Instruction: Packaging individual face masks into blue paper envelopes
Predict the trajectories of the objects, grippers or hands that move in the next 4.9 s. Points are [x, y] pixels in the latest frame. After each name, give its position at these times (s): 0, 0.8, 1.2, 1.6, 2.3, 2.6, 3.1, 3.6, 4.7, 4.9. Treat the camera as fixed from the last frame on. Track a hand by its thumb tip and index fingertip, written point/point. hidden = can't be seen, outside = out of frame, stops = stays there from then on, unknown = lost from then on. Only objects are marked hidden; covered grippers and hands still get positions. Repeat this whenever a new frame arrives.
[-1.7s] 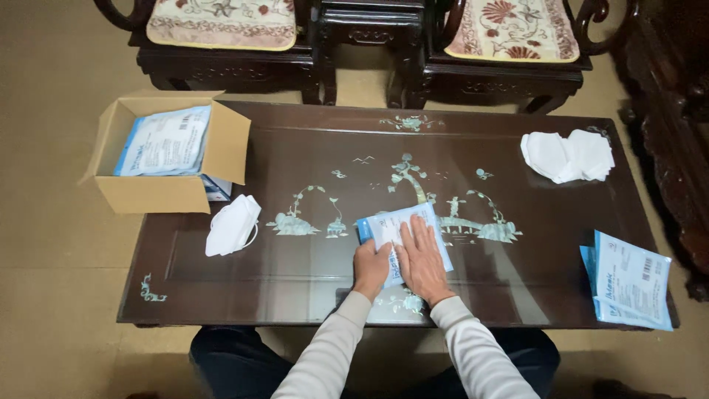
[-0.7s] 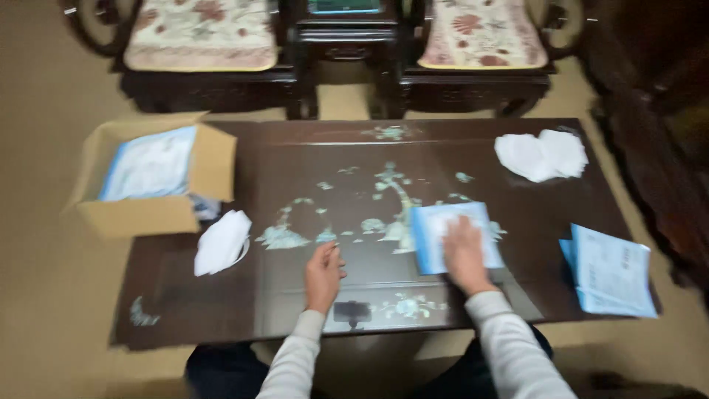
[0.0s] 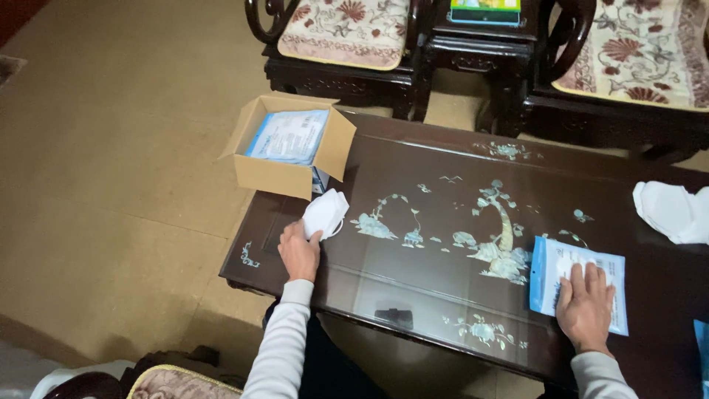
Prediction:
blue and white mask envelope: [578, 285] [578, 285] [578, 285] [578, 285] [578, 285] [578, 285] [581, 282] [511, 267] [476, 268] [475, 268]
white folded face mask: [325, 215] [448, 250] [453, 247] [454, 242] [450, 269] [445, 257] [448, 257] [468, 270] hidden hidden
left hand: [320, 233]/[301, 220] [438, 250]/[433, 250] [439, 250]/[438, 248] [451, 257]/[449, 258] [441, 254]/[444, 244] [452, 251]/[445, 250] [450, 252]/[445, 249] [466, 269]/[464, 269] [460, 266]/[451, 270] [462, 264]/[459, 270]
right hand: [564, 283]/[574, 266] [565, 281]/[578, 267] [521, 262]/[530, 251] [459, 256]/[457, 259] [458, 264]/[458, 261] [465, 257]/[461, 257] [538, 278]/[561, 268] [496, 271]/[498, 272] [474, 268]/[484, 245] [474, 268]/[484, 245]

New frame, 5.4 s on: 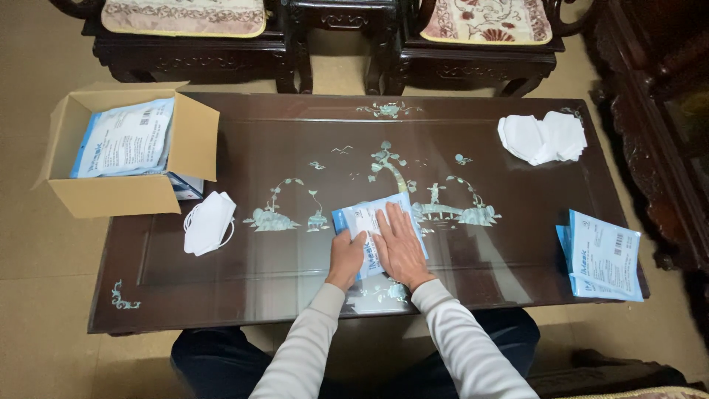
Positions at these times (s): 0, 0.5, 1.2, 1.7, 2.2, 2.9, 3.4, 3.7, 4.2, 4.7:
blue and white mask envelope: [379, 235] [395, 233] [473, 225] stops
white folded face mask: [208, 223] [208, 223] [208, 223] [213, 218] [316, 220] [353, 221] [352, 215] [356, 243] [344, 230] [349, 233]
left hand: [364, 232]/[365, 240] [322, 233]/[319, 228] [216, 224]/[213, 219] [217, 237]/[191, 227] [308, 225]/[302, 224] [341, 224]/[344, 225] [352, 231]/[352, 229] [347, 237]/[347, 230] [345, 225]/[342, 223] [347, 228]/[344, 223]
right hand: [374, 237]/[377, 211] [383, 234]/[391, 210] [467, 223]/[474, 205] [466, 223]/[473, 204] [465, 222]/[473, 205] [367, 229]/[372, 235] [357, 229]/[357, 232] [374, 222]/[366, 224] [374, 224]/[376, 221] [438, 232]/[457, 217]

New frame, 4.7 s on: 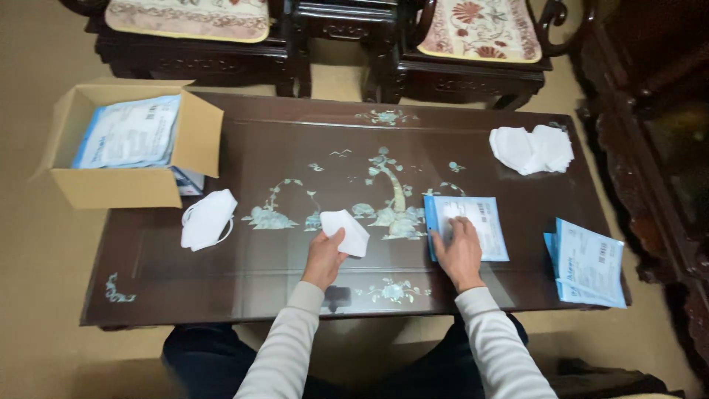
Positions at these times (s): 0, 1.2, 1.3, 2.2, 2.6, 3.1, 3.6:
blue and white mask envelope: [465, 228] [370, 238] [369, 239] [372, 239] [372, 239] [390, 233] [456, 226]
left hand: [344, 228]/[340, 224] [339, 228]/[340, 230] [353, 224]/[348, 228] [360, 238]/[359, 239] [364, 235]/[358, 241] [316, 233]/[312, 227] [283, 227]/[280, 223]
right hand: [432, 234]/[450, 221] [378, 231]/[387, 212] [377, 236]/[383, 214] [369, 242]/[375, 217] [367, 244]/[372, 218] [381, 238]/[388, 214] [448, 226]/[455, 209]

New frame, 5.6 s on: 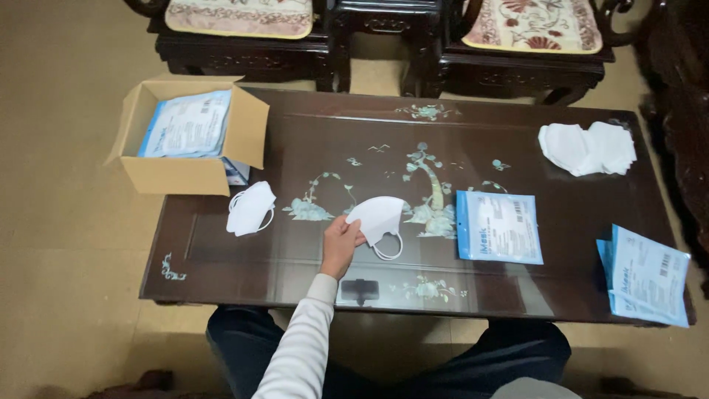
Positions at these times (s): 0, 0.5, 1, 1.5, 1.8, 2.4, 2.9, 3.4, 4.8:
blue and white mask envelope: [498, 227] [498, 227] [498, 227] [498, 227] [498, 227] [499, 222] [438, 223] [413, 231] [414, 231]
white folded face mask: [377, 217] [375, 214] [377, 210] [381, 227] [379, 222] [380, 222] [393, 231] [378, 227] hidden
left hand: [357, 218]/[357, 216] [358, 216]/[361, 216] [375, 218]/[375, 218] [358, 209]/[371, 208] [377, 216]/[372, 216] [375, 218]/[374, 216] [388, 229]/[384, 232] [379, 216]/[380, 223] [406, 227]/[400, 231]

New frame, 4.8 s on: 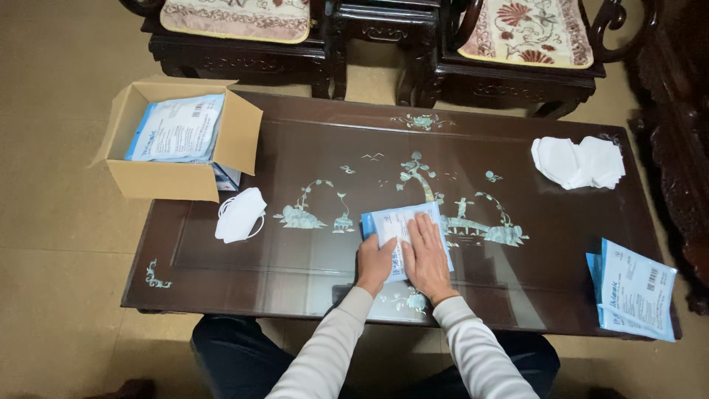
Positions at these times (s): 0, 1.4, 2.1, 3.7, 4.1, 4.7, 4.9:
blue and white mask envelope: [405, 243] [487, 236] stops
white folded face mask: [240, 215] [240, 215] [241, 210] hidden [372, 214] [371, 234] [374, 236]
left hand: [397, 239]/[391, 242] [350, 232]/[350, 227] [242, 230]/[231, 227] unknown
right hand: [403, 244]/[410, 221] [481, 234]/[487, 217] [475, 234]/[483, 217] unknown

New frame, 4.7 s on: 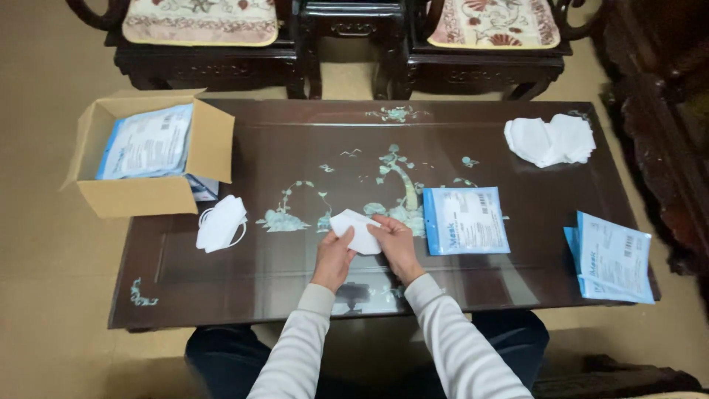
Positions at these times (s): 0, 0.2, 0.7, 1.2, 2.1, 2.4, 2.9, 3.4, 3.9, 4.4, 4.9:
blue and white mask envelope: [465, 221] [465, 221] [465, 221] [409, 228] [382, 236] [384, 237] [387, 238] [388, 238] [468, 224] stops
white folded face mask: [356, 231] [359, 232] [359, 235] [372, 243] hidden hidden hidden hidden hidden hidden hidden
white folded face mask: [222, 224] [222, 224] [222, 224] [222, 224] [222, 224] [222, 224] [222, 224] [222, 224] [222, 224] [224, 221] [279, 216]
left hand: [352, 224]/[352, 223] [356, 227]/[355, 226] [355, 228]/[353, 226] [369, 236]/[368, 235] [383, 233]/[376, 235] [382, 235]/[373, 237] [386, 230]/[380, 234] [334, 229]/[333, 226] [325, 230]/[324, 226] [219, 237]/[193, 225] [265, 229]/[261, 227]
right hand: [369, 226]/[374, 218] [412, 214]/[419, 207] [436, 226]/[448, 220] [396, 236]/[400, 237] [386, 235]/[395, 210] [385, 237]/[393, 211] [383, 238]/[386, 214] [379, 239]/[388, 214] [462, 223]/[468, 205] stops

